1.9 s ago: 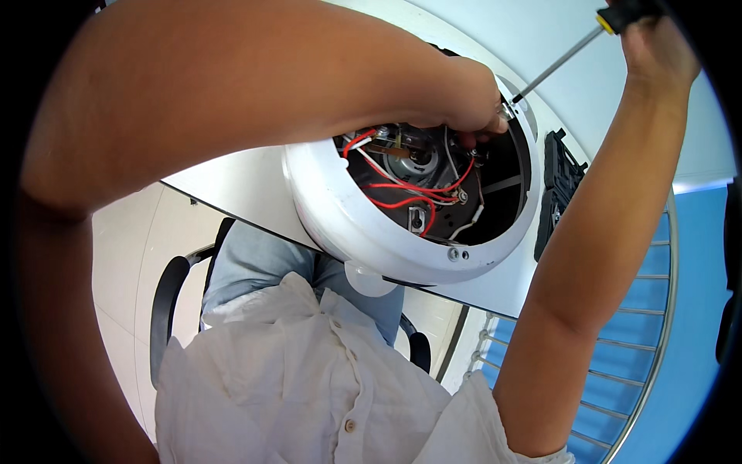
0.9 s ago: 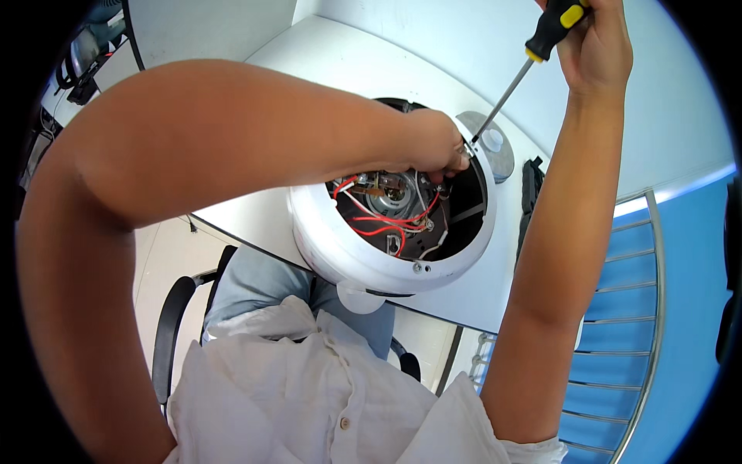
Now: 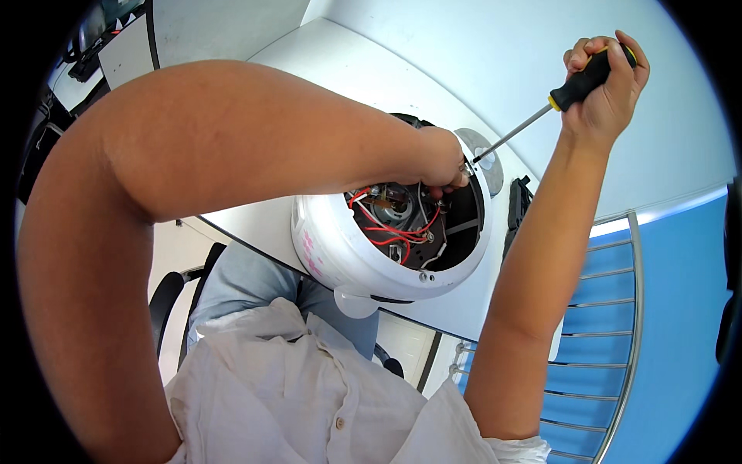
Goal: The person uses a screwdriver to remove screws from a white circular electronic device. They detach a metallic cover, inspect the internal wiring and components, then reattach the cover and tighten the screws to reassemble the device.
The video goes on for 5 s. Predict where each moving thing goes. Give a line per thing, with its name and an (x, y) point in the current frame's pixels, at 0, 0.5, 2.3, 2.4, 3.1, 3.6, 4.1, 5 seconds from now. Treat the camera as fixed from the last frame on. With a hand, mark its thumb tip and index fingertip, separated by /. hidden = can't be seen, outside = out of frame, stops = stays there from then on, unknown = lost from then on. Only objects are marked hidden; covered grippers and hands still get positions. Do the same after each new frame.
black and yellow screwdriver: (550, 107) (551, 108) (541, 97) (543, 99) (539, 112) (542, 114) (521, 93) (548, 111)
left hand: (463, 184)/(451, 192) (465, 186)/(452, 192) (457, 181)/(443, 180) (458, 181)/(443, 180) (414, 190)/(424, 187) (419, 191)/(425, 188) (437, 196)/(437, 188) (391, 211)/(405, 195)
right hand: (604, 38)/(609, 29) (620, 55)/(614, 35) (610, 27)/(605, 13) (612, 29)/(608, 15) (629, 58)/(619, 35) (636, 67)/(618, 44) (593, 21)/(582, 8) (612, 65)/(597, 22)

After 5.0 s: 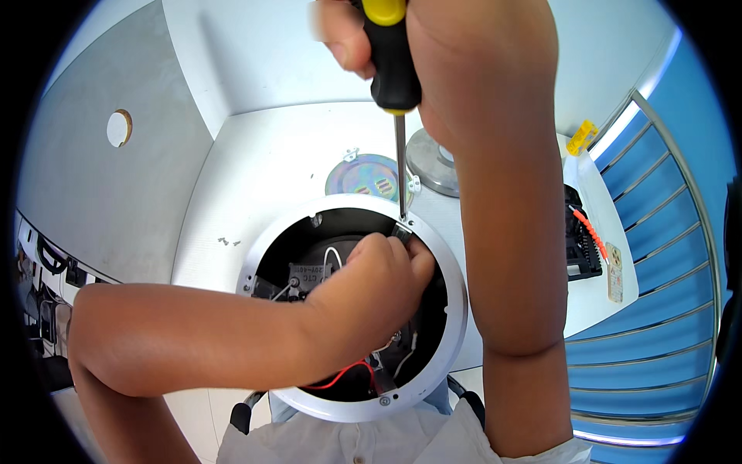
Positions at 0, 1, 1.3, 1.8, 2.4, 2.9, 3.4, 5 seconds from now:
black and yellow screwdriver: (399, 116) (463, 99) (468, 81) (434, 97) (397, 118) (384, 101) (407, 84) hidden
white round cooker body with wiring: (351, 305) (370, 300) (388, 296) (348, 304) (349, 300) (346, 297) (343, 296) (365, 301)
left hand: (363, 299)/(370, 272) (385, 317)/(389, 294) (399, 301)/(401, 281) (382, 262)/(378, 258) (381, 250)/(376, 254) (392, 255)/(388, 246) (397, 252)/(393, 238) (382, 231)/(400, 226)

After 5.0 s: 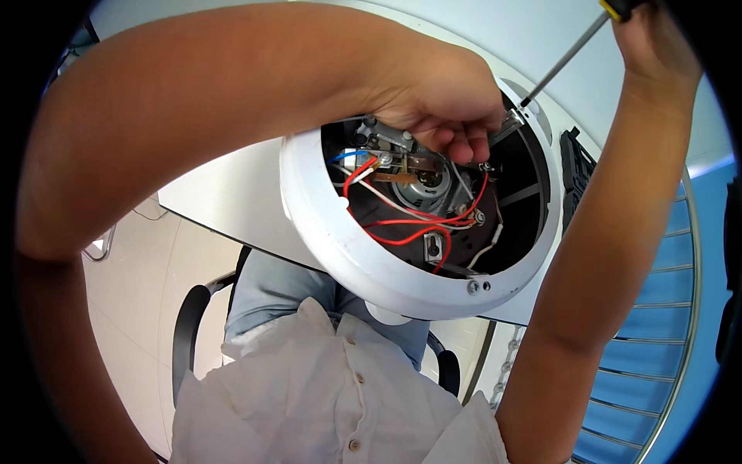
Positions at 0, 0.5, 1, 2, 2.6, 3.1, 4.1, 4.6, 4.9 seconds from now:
black and yellow screwdriver: hidden hidden (598, 33) (640, 73) (580, 189) (550, 190) (536, 192) (524, 182) (530, 181)
white round cooker body with wiring: (420, 195) (422, 206) (421, 208) (423, 202) (438, 192) (374, 164) (360, 171) (360, 156) (351, 142)
left hand: (481, 125)/(490, 133) (500, 132)/(492, 150) (495, 139)/(487, 154) (490, 142)/(483, 153) (412, 328)/(405, 279) (267, 205)/(256, 181) (373, 436)/(397, 417) (314, 303)/(321, 244) (329, 300)/(340, 231)

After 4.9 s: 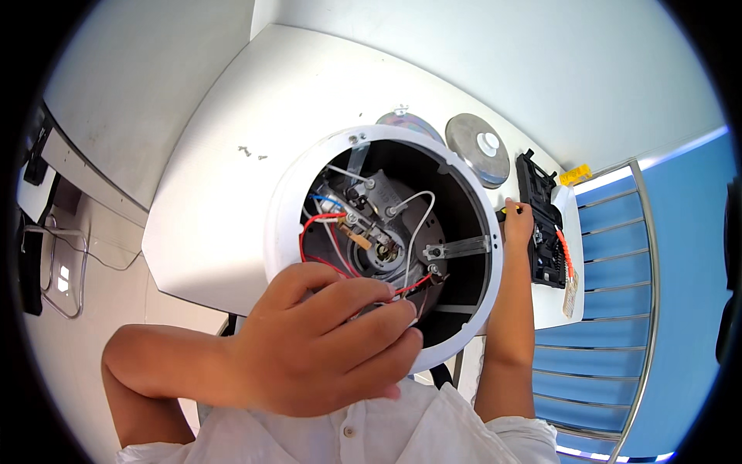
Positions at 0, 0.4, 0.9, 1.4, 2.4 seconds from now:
left hand: (405, 382)/(406, 338) (472, 241)/(464, 248) (477, 225)/(457, 254) (475, 234)/(463, 254) (481, 277)/(464, 276)

